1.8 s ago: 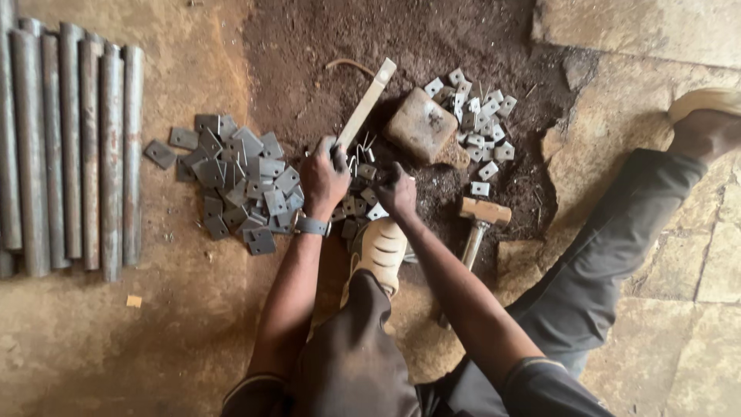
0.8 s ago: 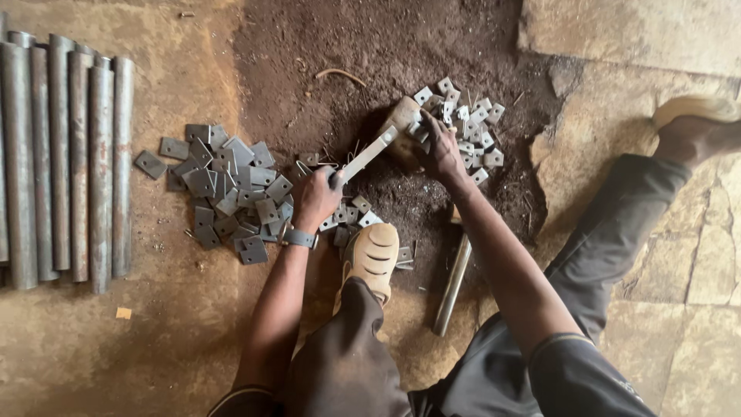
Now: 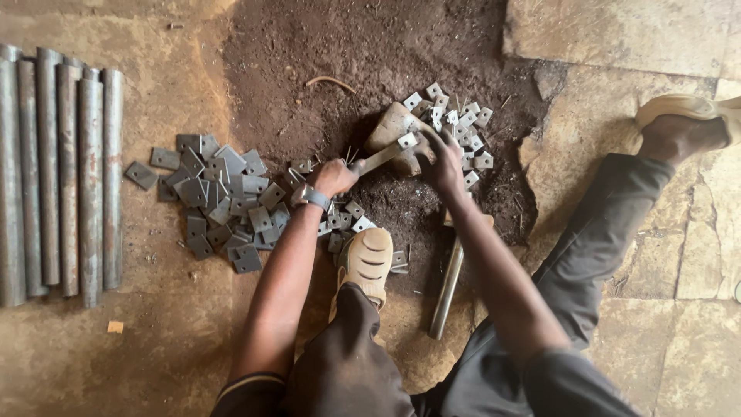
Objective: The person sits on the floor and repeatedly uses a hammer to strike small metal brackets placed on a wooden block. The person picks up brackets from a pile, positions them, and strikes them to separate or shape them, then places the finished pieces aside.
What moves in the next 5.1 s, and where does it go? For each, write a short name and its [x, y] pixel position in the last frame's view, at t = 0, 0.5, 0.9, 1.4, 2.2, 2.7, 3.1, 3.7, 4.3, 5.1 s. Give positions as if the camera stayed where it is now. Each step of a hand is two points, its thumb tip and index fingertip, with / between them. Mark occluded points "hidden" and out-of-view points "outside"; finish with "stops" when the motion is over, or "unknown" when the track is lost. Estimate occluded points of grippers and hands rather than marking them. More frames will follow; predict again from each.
flat metal bar: [380, 156] [377, 157] [377, 158] [383, 159] [383, 162] [384, 162] [385, 162] [399, 157] [365, 119] [360, 165]
metal-handled sledgehammer: [457, 251] [459, 249] [461, 240] [631, 161] [433, 167] [456, 166] [477, 141] [451, 255] stops
left hand: [369, 158]/[346, 183] [363, 159]/[342, 178] [363, 160]/[342, 178] [370, 161]/[352, 180] [367, 167]/[352, 188] [367, 173]/[353, 192] [369, 171]/[354, 191] [384, 177]/[381, 163] [349, 156]/[341, 162] [341, 186]/[336, 197]
right hand: [418, 153]/[422, 131] [438, 251]/[459, 242] [441, 246]/[454, 228] [513, 135]/[538, 121] [428, 168]/[442, 153] [437, 169]/[451, 152] [447, 156]/[472, 139] [438, 259]/[459, 241] [372, 207]/[380, 199] [412, 139]/[419, 128]

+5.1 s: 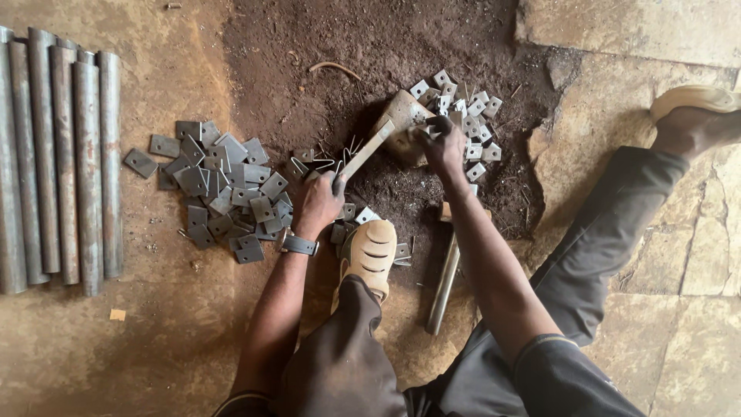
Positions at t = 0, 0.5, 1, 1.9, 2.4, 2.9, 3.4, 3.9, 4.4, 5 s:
flat metal bar: [364, 154] [383, 154] [387, 148] [388, 150] [389, 151] [390, 150] [390, 154] [391, 152] [412, 156] [378, 140]
metal-handled sledgehammer: [454, 247] [454, 247] [454, 247] [673, 152] [532, 112] [461, 135] [443, 160] [440, 166] [458, 255] [460, 250]
small folded metal bracket: [430, 131] [413, 136] [414, 131] [414, 131] [413, 132] [415, 130] [424, 134] [433, 137] [442, 140] hidden
left hand: [344, 176]/[339, 187] [367, 161]/[355, 178] [373, 153]/[352, 176] [377, 150]/[358, 170] [374, 156]/[357, 175] [377, 159]/[362, 177] [381, 161]/[366, 178] [378, 159]/[363, 175] [388, 165]/[382, 160] [354, 161]/[341, 171]
right hand: [418, 128]/[425, 117] [404, 132]/[397, 125] [458, 224]/[495, 214] [595, 134]/[611, 135] [483, 136]/[515, 110] [442, 160]/[466, 131] [432, 172]/[455, 145] [438, 177]/[450, 154] [429, 247]/[446, 222] [340, 221]/[344, 204]

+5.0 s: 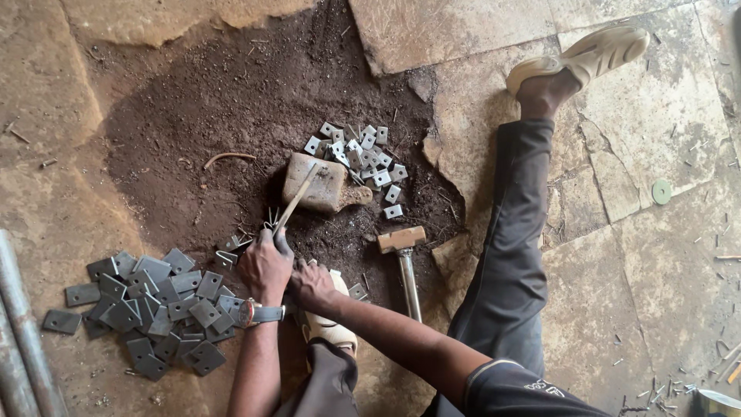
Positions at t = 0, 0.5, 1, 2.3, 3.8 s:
flat metal bar: [295, 202] [284, 204] [286, 217] [311, 206] [315, 203]
metal-handled sledgehammer: [406, 269] [406, 269] [406, 269] [409, 267] [371, 181]
left hand: [280, 229]/[273, 243] [272, 238]/[265, 254] [271, 245]/[267, 260] [298, 213]/[293, 240] [303, 217]/[299, 241]
right hand: [291, 289]/[290, 271] [317, 211]/[312, 207] [307, 194]/[310, 170] [398, 273]/[416, 252] [348, 176]/[356, 169]

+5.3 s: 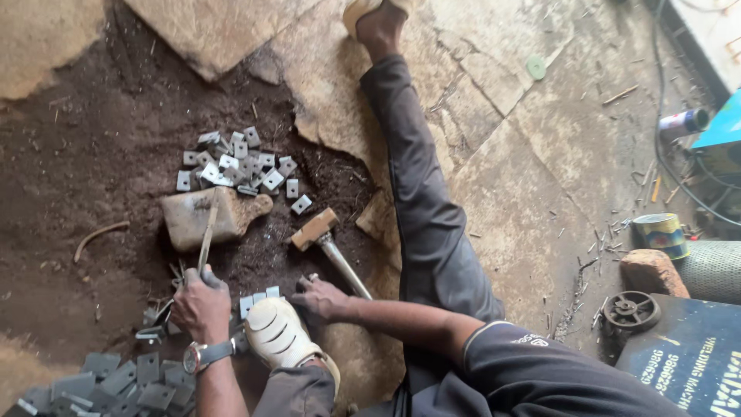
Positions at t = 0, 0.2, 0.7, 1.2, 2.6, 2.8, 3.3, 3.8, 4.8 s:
flat metal bar: [207, 237] [196, 263] [198, 258] [221, 252] [226, 237] [227, 237] [229, 234] [229, 236] [235, 208]
metal-handled sledgehammer: [336, 256] [336, 256] [336, 256] [336, 256] [320, 216] [318, 120] [251, 192] [249, 203] [342, 245]
small folded metal bracket: hidden hidden hidden [220, 219] [226, 204] [226, 205] [227, 203] [227, 204] [240, 171]
left hand: [207, 269]/[202, 282] [199, 292]/[193, 304] [202, 294]/[204, 305] [220, 282]/[230, 295] [215, 249]/[222, 275] [221, 255]/[232, 278] [223, 255]/[230, 274] [224, 254]/[232, 275] [235, 233]/[227, 240]
right hand: [304, 312]/[285, 293] [305, 308]/[292, 295] [255, 216]/[240, 187] [212, 231]/[196, 209] [323, 234]/[311, 220] [306, 173]/[300, 145] [260, 216]/[256, 191] [252, 197]/[251, 193] [337, 254]/[339, 226]

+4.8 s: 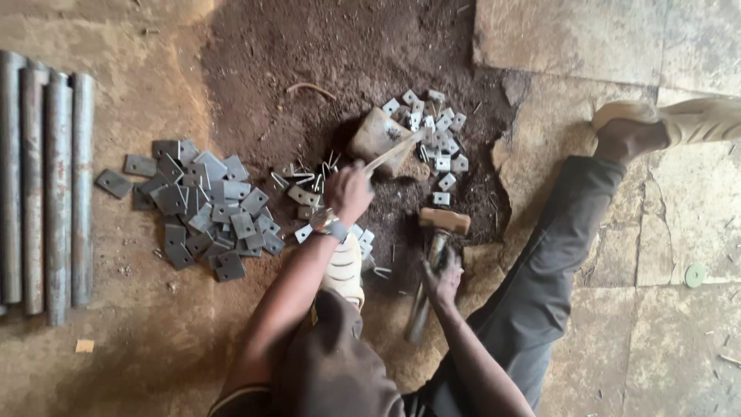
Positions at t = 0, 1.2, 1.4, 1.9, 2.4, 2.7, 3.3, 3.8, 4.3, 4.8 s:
flat metal bar: [389, 154] [364, 147] [362, 151] [348, 164] [346, 167] [353, 166] [359, 162] [361, 163] stops
metal-handled sledgehammer: [435, 253] [435, 254] [435, 254] [435, 254] [435, 254] [435, 254] [436, 255] [457, 217] [431, 154] [557, 117]
small folded metal bracket: hidden hidden [378, 242] [399, 152] [390, 146] stops
left hand: [372, 170]/[360, 168] [342, 179]/[337, 181] [339, 181]/[333, 190] [327, 191]/[323, 207] [326, 185]/[320, 204] [341, 173]/[324, 195] [345, 163]/[329, 181] [344, 170]/[330, 188] [347, 175]/[334, 190] [351, 176]/[336, 193]
right hand: [421, 254]/[443, 238] [371, 239]/[372, 231] [375, 241]/[378, 234] [404, 154]/[401, 145] [384, 147]/[382, 135] [381, 140]/[371, 135] [424, 248]/[466, 233] [445, 235]/[450, 211] [406, 157]/[424, 128] [473, 127]/[509, 118]

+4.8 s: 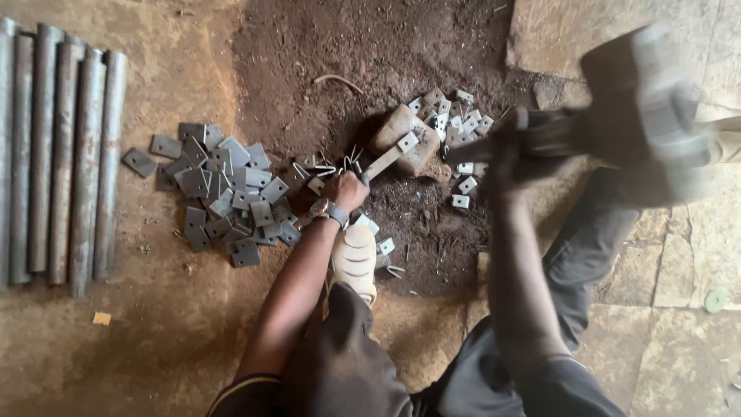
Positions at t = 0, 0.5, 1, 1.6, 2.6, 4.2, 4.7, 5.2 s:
flat metal bar: [386, 160] [386, 159] [387, 157] [406, 155] [368, 166] [382, 162] stops
metal-handled sledgehammer: [596, 130] [502, 119] [438, 223] [450, 261] [450, 261] [628, 180] [448, 157] [438, 165]
left hand: [370, 172]/[353, 188] [369, 171]/[357, 194] [371, 169]/[356, 183] [390, 170]/[381, 170] [348, 176]/[337, 192] [366, 166]/[347, 188] [368, 168]/[350, 184] [369, 169]/[353, 186]
right hand: [504, 133]/[543, 126] [467, 137]/[496, 119] [420, 230]/[439, 210] [401, 242]/[406, 229] [408, 148]/[403, 134] [584, 223]/[580, 190] [430, 176]/[446, 159] [431, 170]/[436, 155]

